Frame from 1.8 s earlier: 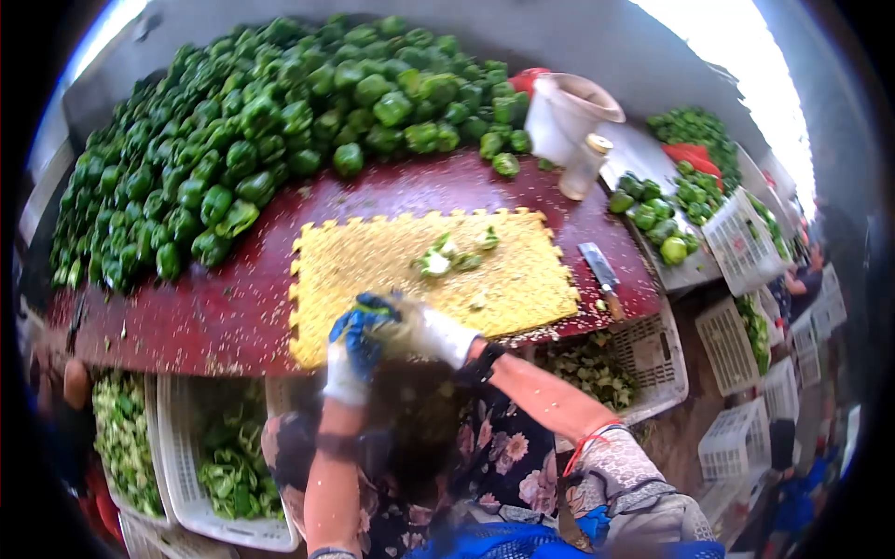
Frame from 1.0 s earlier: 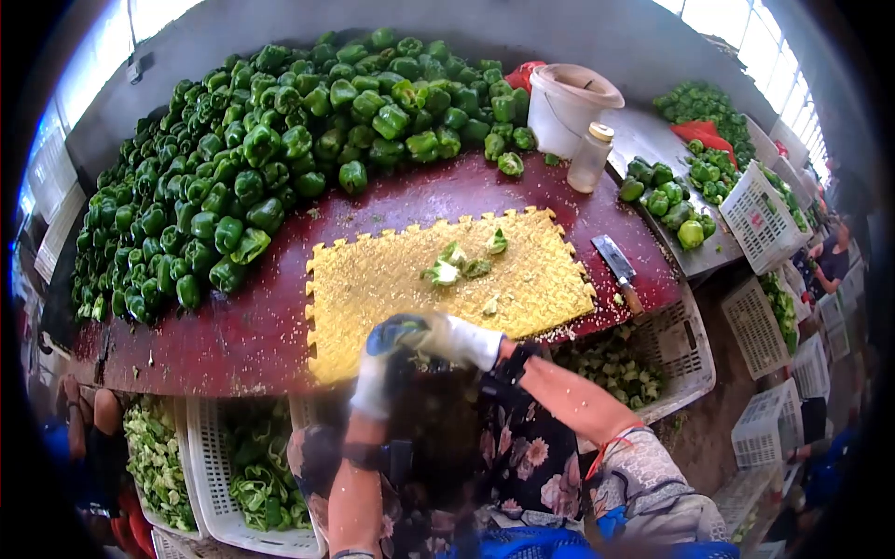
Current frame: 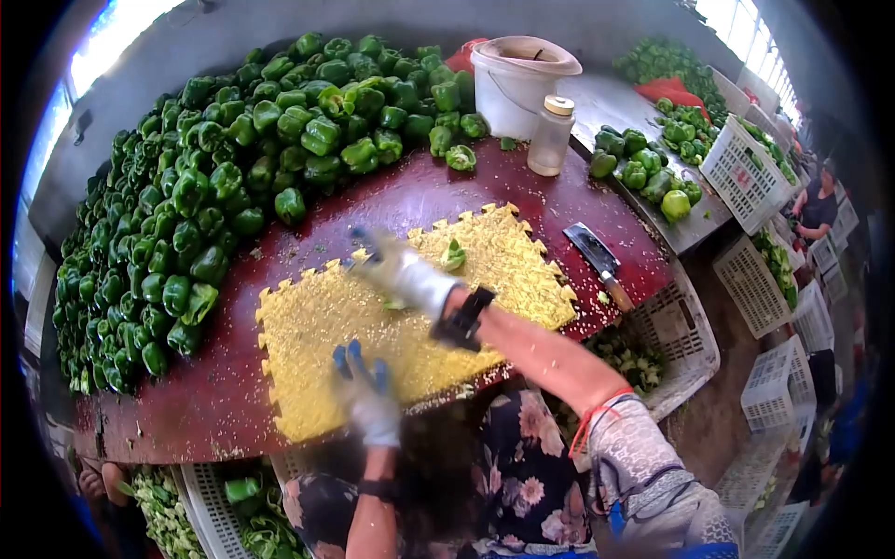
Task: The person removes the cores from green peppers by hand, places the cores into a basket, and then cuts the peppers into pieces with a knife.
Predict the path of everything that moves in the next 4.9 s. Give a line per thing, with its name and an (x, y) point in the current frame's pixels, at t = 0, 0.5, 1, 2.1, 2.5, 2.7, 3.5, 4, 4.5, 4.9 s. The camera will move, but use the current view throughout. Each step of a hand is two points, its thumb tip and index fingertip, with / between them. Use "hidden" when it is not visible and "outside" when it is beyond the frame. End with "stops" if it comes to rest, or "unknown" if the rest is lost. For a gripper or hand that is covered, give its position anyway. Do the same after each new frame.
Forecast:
small green bell pepper: (460, 158) (447, 160) (446, 181) (327, 377) (328, 386) (325, 392) (389, 323) hidden hidden hidden
pepper cores and scraps: (400, 298) (400, 298) (400, 298) (400, 298) (400, 298) (400, 298) (400, 298) (400, 298) (500, 324) hidden
left hand: (377, 361)/(350, 341) (390, 360)/(366, 340) (386, 363)/(355, 345) (318, 385)/(319, 365) (349, 381)/(327, 358) (347, 387)/(320, 362) (305, 380)/(278, 355) (340, 367)/(309, 346) (488, 349)/(469, 308) (517, 385)/(518, 354)
right hand: (352, 269)/(364, 224) (442, 166)/(455, 150) (449, 194)/(446, 190) (334, 361)/(328, 343) (332, 395)/(316, 365) (326, 410)/(308, 375) (387, 306)/(378, 291) (407, 268)/(409, 235) (493, 333)/(484, 301) (633, 398)/(631, 373)

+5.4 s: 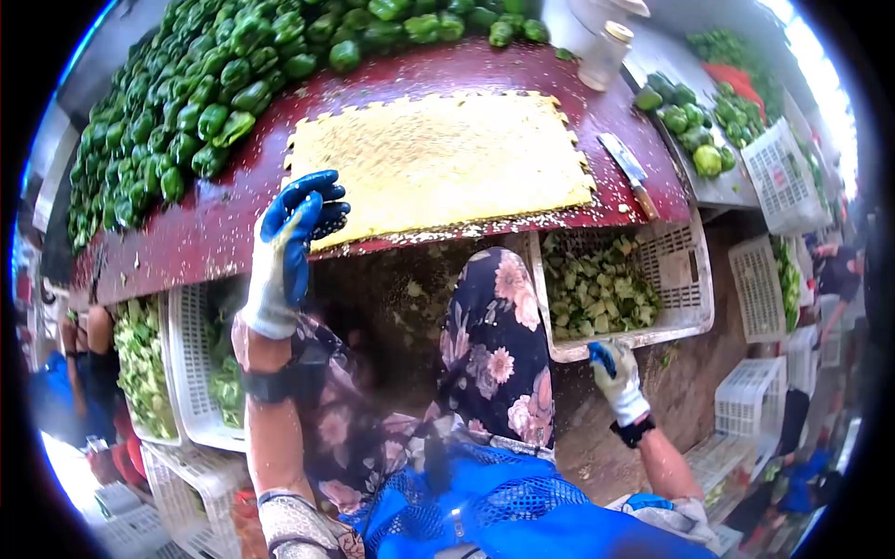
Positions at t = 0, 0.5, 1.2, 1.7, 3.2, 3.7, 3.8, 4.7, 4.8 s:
split light green bell pepper: (234, 129) (234, 129) (234, 129) (234, 129) (240, 125) (275, 127) (281, 133) (368, 171) (366, 172)
left hand: (315, 191)/(332, 175) (266, 219)/(284, 205) (274, 220)/(288, 214) (293, 172)/(306, 170) (244, 130)/(230, 115) (300, 138)/(299, 123) (316, 144)/(314, 127) (357, 167)/(340, 147) (368, 169)/(353, 147)
right hand: (595, 357)/(596, 342) (547, 435)/(544, 431) (547, 442)/(546, 444) (532, 431)/(530, 431) (391, 187)/(391, 149) (397, 179)/(395, 144) (399, 180)/(396, 143) (369, 176)/(367, 140) (369, 176)/(367, 141)

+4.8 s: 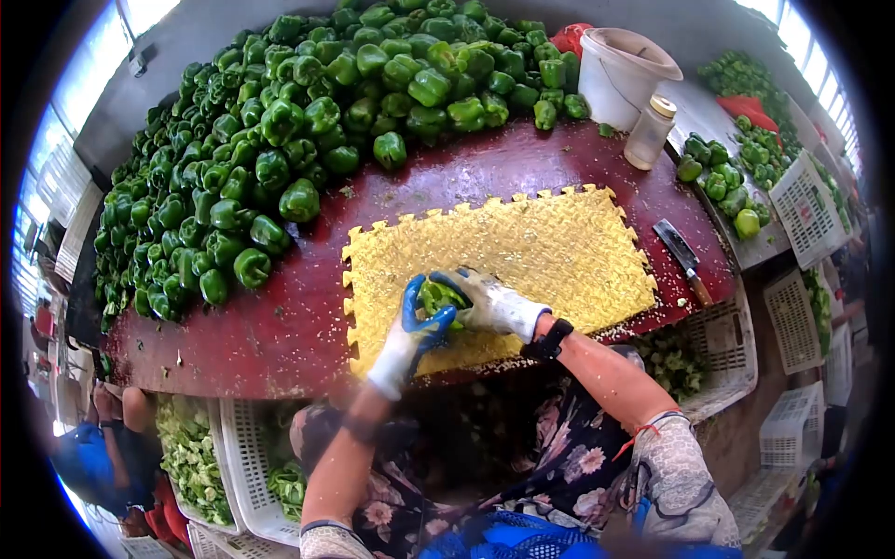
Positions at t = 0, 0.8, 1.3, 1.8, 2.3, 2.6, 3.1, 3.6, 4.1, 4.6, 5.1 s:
split light green bell pepper: (442, 300) (413, 279) (410, 284) (362, 281) (481, 224) (430, 263) (443, 276) (414, 265) (407, 250) (441, 257) (319, 320)
pale pepper core: hidden hidden (420, 281) hidden hidden hidden (435, 289) (592, 249) stops
left hand: (451, 308)/(427, 276) (405, 277)/(401, 254) (382, 286)/(394, 274) (375, 284)/(371, 262) (418, 275)/(386, 244) (448, 277)/(418, 247) (440, 287)/(418, 243) (413, 275)/(385, 244) (412, 260)/(397, 242) (411, 263)/(432, 250) (307, 325)/(318, 306)
right hand: (449, 310)/(440, 268) (427, 262)/(428, 238) (428, 252)/(414, 252) (482, 229)/(463, 203) (477, 231)/(475, 206) (436, 254)/(435, 226) (441, 253)/(432, 254) (496, 218)/(504, 200) (500, 223)/(503, 208) (454, 248)/(461, 223) (483, 328)/(475, 311)

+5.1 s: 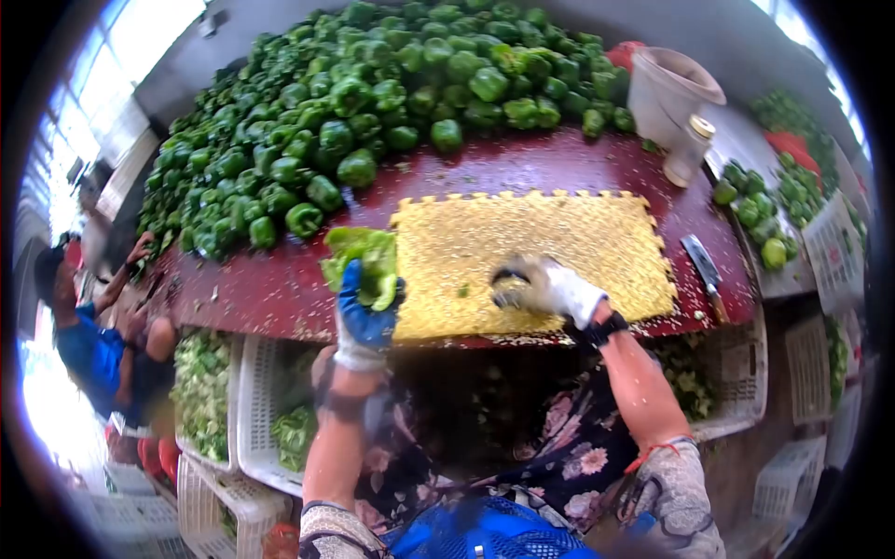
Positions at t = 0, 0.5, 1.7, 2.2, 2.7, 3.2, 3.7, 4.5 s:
cleaver knife: (705, 271) (705, 271) (703, 262) (687, 240) (486, 258) (532, 235) (530, 235) (521, 235)
green bell pepper: (303, 219) (303, 219) (493, 257) (559, 230) stops
green bell pepper: (324, 193) (324, 193) (324, 193) (324, 193) (324, 193) (324, 193) (328, 195) (467, 253)
left hand: (351, 263)/(364, 249) (258, 280)/(246, 268) (500, 262)/(466, 225) (397, 231)/(396, 229) (432, 254)/(430, 251) (375, 188)/(336, 181) (339, 186)/(309, 182) (427, 235)/(422, 236)
right hand: (507, 290)/(502, 277) (525, 268)/(528, 246) (696, 271)/(715, 265) (682, 262)/(695, 250) (517, 278)/(512, 261) (537, 257)/(545, 243) (537, 255)/(545, 245) (536, 271)/(551, 250)

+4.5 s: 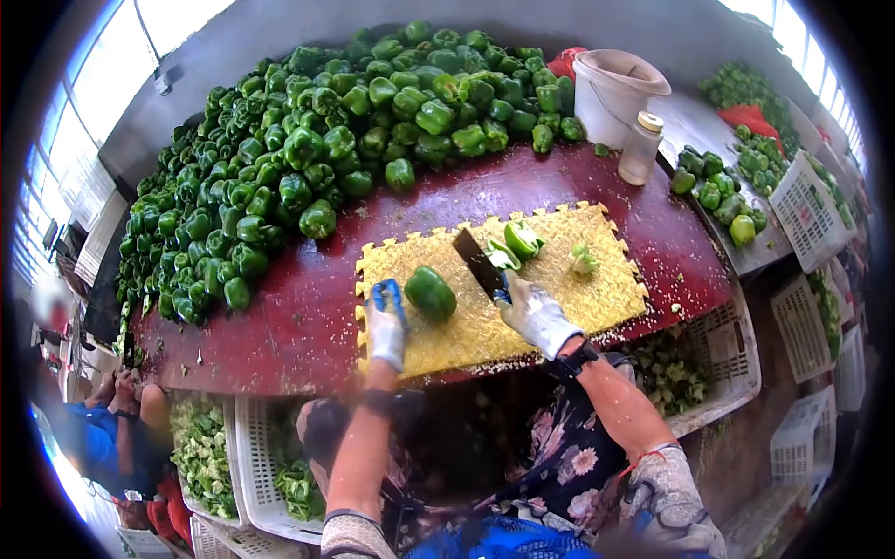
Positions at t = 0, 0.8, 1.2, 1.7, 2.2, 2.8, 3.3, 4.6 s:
cleaver knife: (481, 266) (465, 275) (466, 261) (476, 235) (478, 273) (437, 277) (459, 300) (465, 276)
green bell pepper: (429, 293) (449, 280) (464, 267) (464, 267) (464, 267) (464, 267) (464, 267) hidden
green bell pepper: (317, 219) (317, 219) (317, 213) (346, 255) (436, 290) (431, 297) (446, 287) (491, 248)
green bell pepper: (294, 191) (294, 191) (294, 191) (294, 191) (294, 191) (294, 191) (294, 191) (442, 293)
left hand: (390, 280)/(387, 280) (449, 275)/(424, 253) (334, 210)/(295, 211) (349, 242)/(325, 238) (434, 293)/(410, 279) (428, 295)/(409, 302) (451, 291)/(437, 274) (425, 289)/(413, 272)
right hand: (500, 300)/(513, 275) (479, 292)/(483, 284) (485, 294)/(502, 276) (494, 277)/(502, 256) (492, 300)/(504, 276) (466, 320)/(471, 295) (472, 308)/(477, 301) (482, 306)/(498, 280)

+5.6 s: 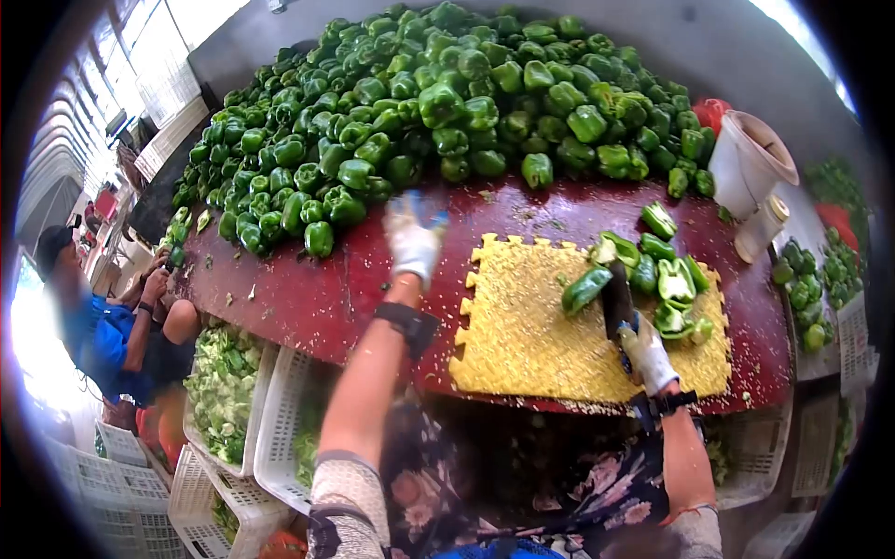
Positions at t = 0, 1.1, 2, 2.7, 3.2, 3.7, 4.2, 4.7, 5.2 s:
cleaver knife: (618, 300) (593, 297) (574, 318) (617, 299) (620, 297) (554, 317) (603, 301) (601, 302) (619, 298)
green bell pepper: hidden (524, 280) (546, 322) (584, 310) stops
green bell pepper: hidden (428, 230) (428, 230) (439, 222) (552, 320) (570, 308) stops
green bell pepper: (319, 239) (319, 239) (319, 239) (319, 239) (319, 239) (319, 239) (319, 239) (335, 233) (523, 303)
left hand: (449, 218)/(404, 191) (532, 296)/(509, 242) (564, 314)/(534, 284) (449, 231)/(429, 204) (523, 288)/(507, 282) (492, 297)/(485, 293) (451, 230)/(417, 203) (346, 234)/(326, 220) (529, 288)/(504, 274)
right hand: (626, 322)/(628, 311) (607, 336)/(621, 311) (591, 341)/(593, 330) (623, 324)/(629, 318) (622, 337)/(637, 314) (561, 327)/(563, 308) (611, 323)/(611, 324) (610, 326)/(615, 317) (621, 330)/(632, 315)

